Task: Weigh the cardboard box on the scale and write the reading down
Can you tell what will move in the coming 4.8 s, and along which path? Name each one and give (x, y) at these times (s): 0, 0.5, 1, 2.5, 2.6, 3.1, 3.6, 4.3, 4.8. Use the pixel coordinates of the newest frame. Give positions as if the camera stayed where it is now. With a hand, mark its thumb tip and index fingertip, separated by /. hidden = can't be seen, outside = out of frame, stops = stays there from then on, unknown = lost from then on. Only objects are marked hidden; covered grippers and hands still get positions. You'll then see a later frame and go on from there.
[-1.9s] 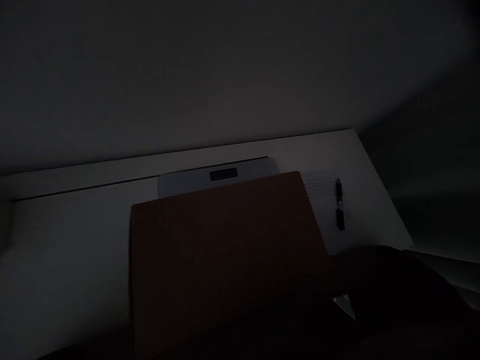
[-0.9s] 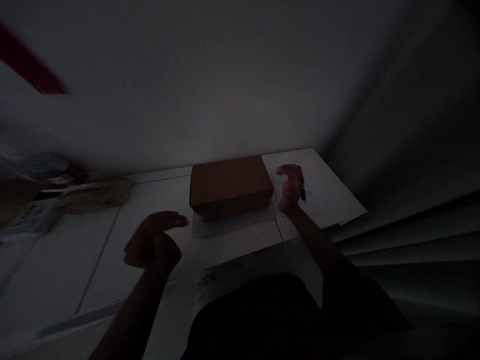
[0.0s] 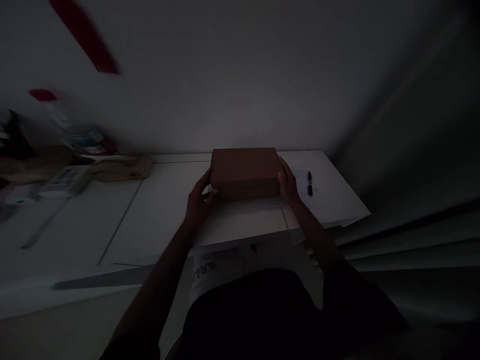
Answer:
brown cardboard box: (245, 173) (228, 170) (148, 178) (151, 194) stops
black pen: (310, 184) (310, 184) (310, 184) (310, 184) (310, 184) (310, 184) (310, 177) (315, 152) (314, 162)
left hand: (218, 189)/(209, 168) (196, 187)/(184, 167) (104, 206)/(71, 187) (110, 218)/(89, 197) (150, 209)/(152, 193) (286, 212)/(297, 212) (298, 227)/(308, 217) stops
right hand: (279, 172)/(277, 156) (261, 167)/(259, 149) (184, 166)/(179, 149) (198, 178)/(197, 173) (209, 181)/(210, 183) (281, 186)/(284, 190) (307, 183)/(309, 180) (305, 147)/(305, 151) (301, 155)/(301, 163)

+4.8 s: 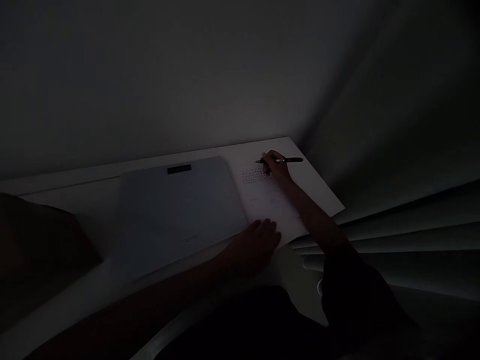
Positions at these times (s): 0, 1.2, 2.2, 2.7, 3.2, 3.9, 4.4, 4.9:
black pen: (281, 160) (261, 177) (264, 171) (263, 171) (266, 168) (262, 171) stops
right hand: (263, 152)/(265, 161) (240, 177)/(248, 182) stops

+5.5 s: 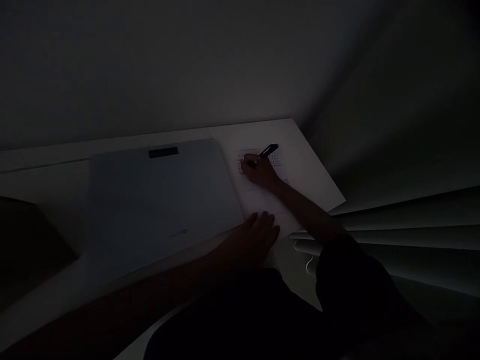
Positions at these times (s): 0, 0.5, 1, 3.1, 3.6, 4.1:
brown cardboard box: (30, 248) (30, 248) (30, 248) outside hidden outside
black pen: (263, 155) (270, 163) (266, 169) (261, 174) stops
right hand: (241, 160)/(251, 170) (250, 150)/(254, 151) (264, 154)/(255, 152) outside outside (59, 193)/(104, 173)

